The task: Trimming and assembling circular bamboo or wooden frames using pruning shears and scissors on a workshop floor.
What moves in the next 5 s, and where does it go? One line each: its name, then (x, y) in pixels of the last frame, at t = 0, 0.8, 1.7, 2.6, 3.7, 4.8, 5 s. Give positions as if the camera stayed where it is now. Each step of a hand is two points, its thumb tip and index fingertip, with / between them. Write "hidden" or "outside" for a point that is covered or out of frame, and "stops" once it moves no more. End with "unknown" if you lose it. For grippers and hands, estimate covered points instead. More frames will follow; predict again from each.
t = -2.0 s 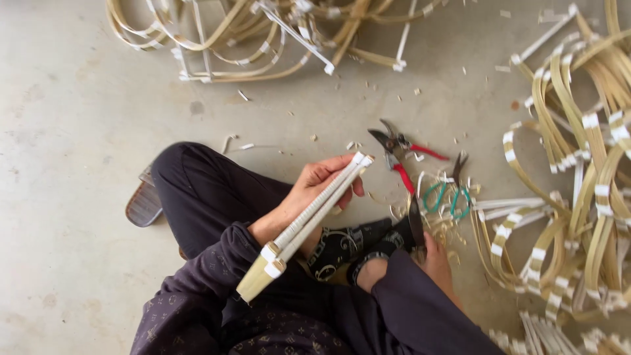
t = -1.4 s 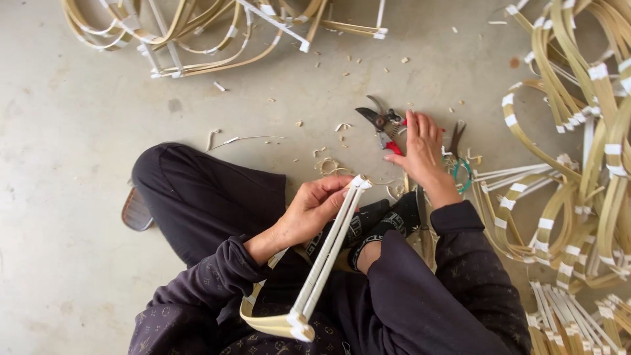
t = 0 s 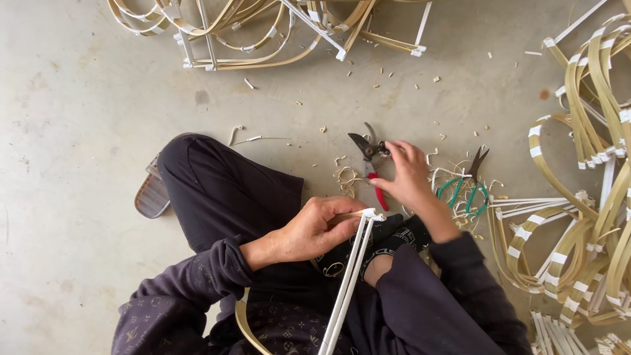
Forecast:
U-shaped bamboo frame with white crossbars: (325, 281) (323, 296) (296, 246) (280, 217) (329, 257) (317, 268) (314, 258)
red-handled pruning shears: (375, 160) (371, 160) (371, 162) (455, 213) (420, 199) (385, 207) (413, 186)
left hand: (359, 219)/(371, 212) (351, 265)/(359, 257) (341, 176)/(358, 159) (364, 196)/(374, 198) (351, 191)/(368, 175) (346, 204)/(367, 186) (325, 169)/(341, 154)
right hand: (375, 179)/(390, 145) (373, 272)/(380, 272) (364, 181)/(387, 142) (401, 200)/(427, 177) (393, 203)/(401, 171) (382, 201)/(387, 188) (393, 185)/(400, 184)

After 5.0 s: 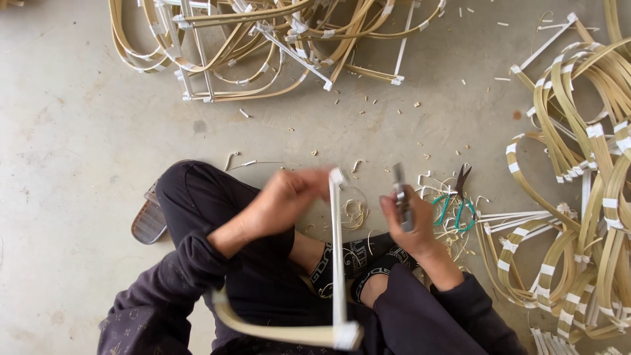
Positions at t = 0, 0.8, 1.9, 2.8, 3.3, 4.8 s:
U-shaped bamboo frame with white crossbars: (311, 271) (371, 269) (316, 271) (325, 271) (323, 265) (348, 265)
red-handled pruning shears: (402, 202) (413, 189) (470, 249) (406, 228) (407, 227) (481, 222)
left hand: (320, 187)/(334, 173) (387, 195)/(395, 173) (367, 203)/(379, 210) (372, 200)/(385, 209) (369, 200)/(381, 210) (362, 193)/(375, 181)
right hand: (384, 202)/(391, 202) (380, 207)/(374, 196) (420, 244)/(414, 231) (408, 234)/(403, 220) (408, 233)/(402, 217) (436, 217)/(450, 196)

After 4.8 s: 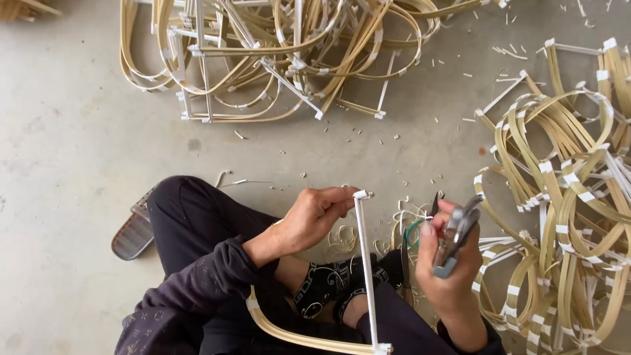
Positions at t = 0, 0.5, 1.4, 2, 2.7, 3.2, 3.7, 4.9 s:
U-shaped bamboo frame with white crossbars: (340, 276) (320, 279) (310, 275) (312, 279) (308, 263) (311, 268) (301, 219) (353, 210)
red-handled pruning shears: (456, 237) (445, 245) (411, 245) (378, 226) (354, 226) (347, 232) (356, 202) (346, 201)
left hand: (354, 210)/(365, 200) (353, 208)/(368, 204) (359, 213)/(372, 218) (347, 214)/(365, 203) (334, 213)/(346, 212) (329, 219)/(338, 220) (287, 153)/(298, 145) (326, 143)/(337, 125)
right hand: (418, 234)/(429, 214) (417, 244)/(415, 234) (393, 243)/(391, 226) (384, 246)/(386, 196) (346, 234)/(349, 210) (338, 237)/(341, 229) (341, 208)/(367, 182) (359, 300)/(358, 279)

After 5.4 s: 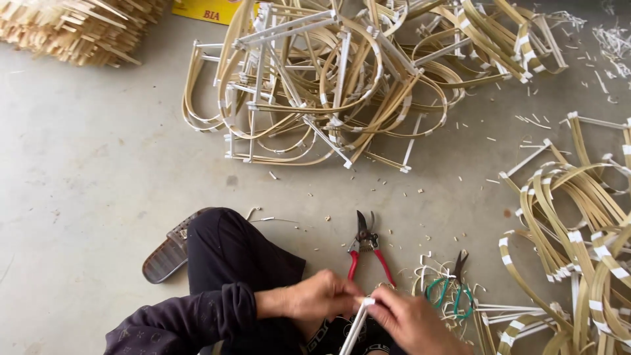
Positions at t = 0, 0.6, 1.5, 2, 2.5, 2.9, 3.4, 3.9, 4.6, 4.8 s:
U-shaped bamboo frame with white crossbars: (353, 330) (349, 341) outside outside (347, 331) (305, 283) (325, 304) (322, 305) (319, 309) (319, 310)
red-handled pruning shears: (366, 242) (366, 242) (366, 242) (366, 242) (366, 242) (365, 236) (401, 241) (377, 256) (375, 262) (375, 264)
left hand: (359, 305)/(364, 308) (346, 334)/(355, 331) (350, 347)/(356, 345) (343, 344)/(350, 342) (341, 320)/(344, 320) (332, 221)/(345, 206) (344, 239)/(358, 227) (345, 246)/(359, 232) (341, 251)/(356, 238) (342, 254)/(359, 241)
right hand: (369, 308)/(372, 301) (361, 341)/(365, 343) (358, 354)/outside (352, 353)/outside (360, 333)/(365, 333) (346, 263)/(374, 229) (386, 264)/(388, 240) (385, 279)/(388, 229) (380, 281)/(385, 231) (378, 281)/(384, 232)

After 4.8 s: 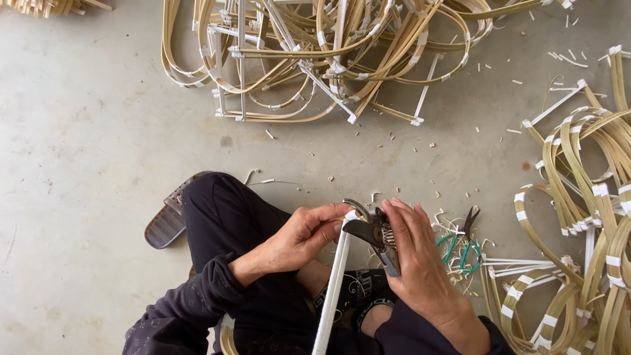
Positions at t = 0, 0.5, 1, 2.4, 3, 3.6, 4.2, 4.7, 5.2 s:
U-shaped bamboo frame with white crossbars: (315, 286) (316, 288) (302, 239) (400, 207) (410, 216) (395, 234) (391, 242) (387, 245) (377, 242)
red-handled pruning shears: (378, 235) (379, 229) (379, 192) (380, 199) stops
left hand: (341, 227)/(360, 211) (342, 224)/(361, 212) (333, 176)/(356, 159) (352, 203)/(344, 205) (370, 65)/(375, 57) outside outside outside outside
right hand: (381, 251)/(388, 201) (381, 234)/(385, 206) (366, 211)/(391, 178) (387, 203)/(386, 200) (379, 212)/(377, 209) (371, 224)/(370, 220) (368, 232)/(368, 229) (368, 229)/(365, 226) (360, 230)/(361, 227)

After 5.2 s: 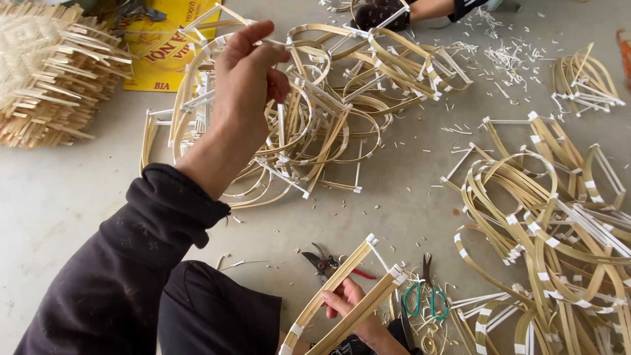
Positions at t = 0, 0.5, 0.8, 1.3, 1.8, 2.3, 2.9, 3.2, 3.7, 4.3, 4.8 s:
U-shaped bamboo frame with white crossbars: (343, 301) (338, 298) (338, 294) (314, 282) (327, 286) (316, 262) (352, 253) (369, 252) (393, 274) (379, 314) (402, 304)
dark-bladed knife: (407, 325) (407, 325) (407, 325) (407, 325) (407, 325) (407, 325) (430, 324) (417, 296) (392, 297) (408, 294) (383, 307)
left hand: (276, 49)/(269, 23) (328, 173)/(339, 162) (314, 266)/(317, 255) (316, 300)/(326, 304) (314, 296)/(322, 293) (315, 292)/(323, 287) (318, 276)/(330, 270) (325, 280)/(338, 269) (341, 287)/(353, 285) (324, 315)/(336, 318) (338, 303)/(351, 300)
right hand: (325, 292)/(326, 290) (327, 290)/(329, 288) (329, 283)/(331, 280) (335, 275)/(336, 269) (416, 258)/(414, 253) (416, 306)/(425, 306) (436, 326)/(438, 323) (431, 299)/(413, 280) (370, 297)/(356, 276) (387, 301)/(380, 291) (360, 310)/(350, 290)

